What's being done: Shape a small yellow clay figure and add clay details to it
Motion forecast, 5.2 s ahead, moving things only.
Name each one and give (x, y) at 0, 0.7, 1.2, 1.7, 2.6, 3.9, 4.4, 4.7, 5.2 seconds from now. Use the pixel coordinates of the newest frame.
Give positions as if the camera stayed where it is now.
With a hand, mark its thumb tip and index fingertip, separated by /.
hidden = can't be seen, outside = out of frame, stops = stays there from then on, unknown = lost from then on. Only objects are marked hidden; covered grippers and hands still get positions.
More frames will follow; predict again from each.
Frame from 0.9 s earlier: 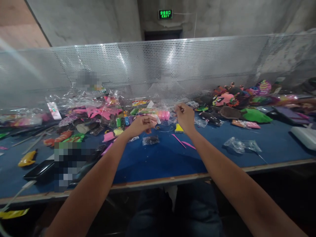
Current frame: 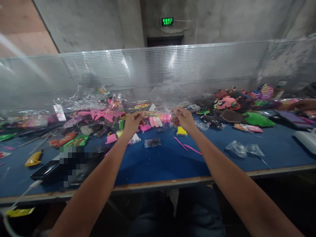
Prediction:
left hand: (145, 114)/(146, 114) (140, 112)/(140, 113) (140, 111)/(139, 113) (139, 111)/(139, 113) (141, 112)/(140, 115) (147, 114)/(145, 117) (143, 110)/(145, 116) (139, 110)/(142, 113) (152, 116)/(157, 115)
right hand: (171, 111)/(171, 112) (172, 113)/(170, 115) (172, 114)/(170, 116) (172, 115)/(172, 116) (171, 119)/(173, 118) (161, 120)/(165, 121) (168, 114)/(169, 120) (168, 115)/(169, 121) (170, 113)/(169, 116)

